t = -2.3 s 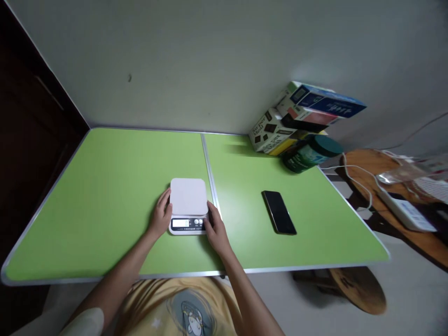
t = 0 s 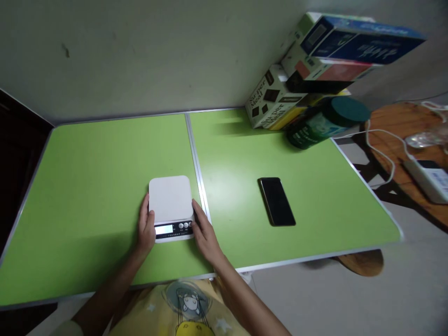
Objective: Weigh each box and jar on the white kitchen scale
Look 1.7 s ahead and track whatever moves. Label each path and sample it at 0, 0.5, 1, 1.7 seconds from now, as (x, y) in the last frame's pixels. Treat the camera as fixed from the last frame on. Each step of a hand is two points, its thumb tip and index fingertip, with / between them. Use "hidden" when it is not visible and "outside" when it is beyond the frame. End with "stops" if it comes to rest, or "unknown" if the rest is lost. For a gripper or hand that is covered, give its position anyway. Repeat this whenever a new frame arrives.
left hand: (153, 209)/(148, 194) (143, 208)/(149, 192) (144, 211)/(148, 196) (144, 213)/(149, 196)
right hand: (193, 221)/(193, 201) (192, 221)/(193, 200) (185, 225)/(194, 202) (184, 225)/(194, 203)

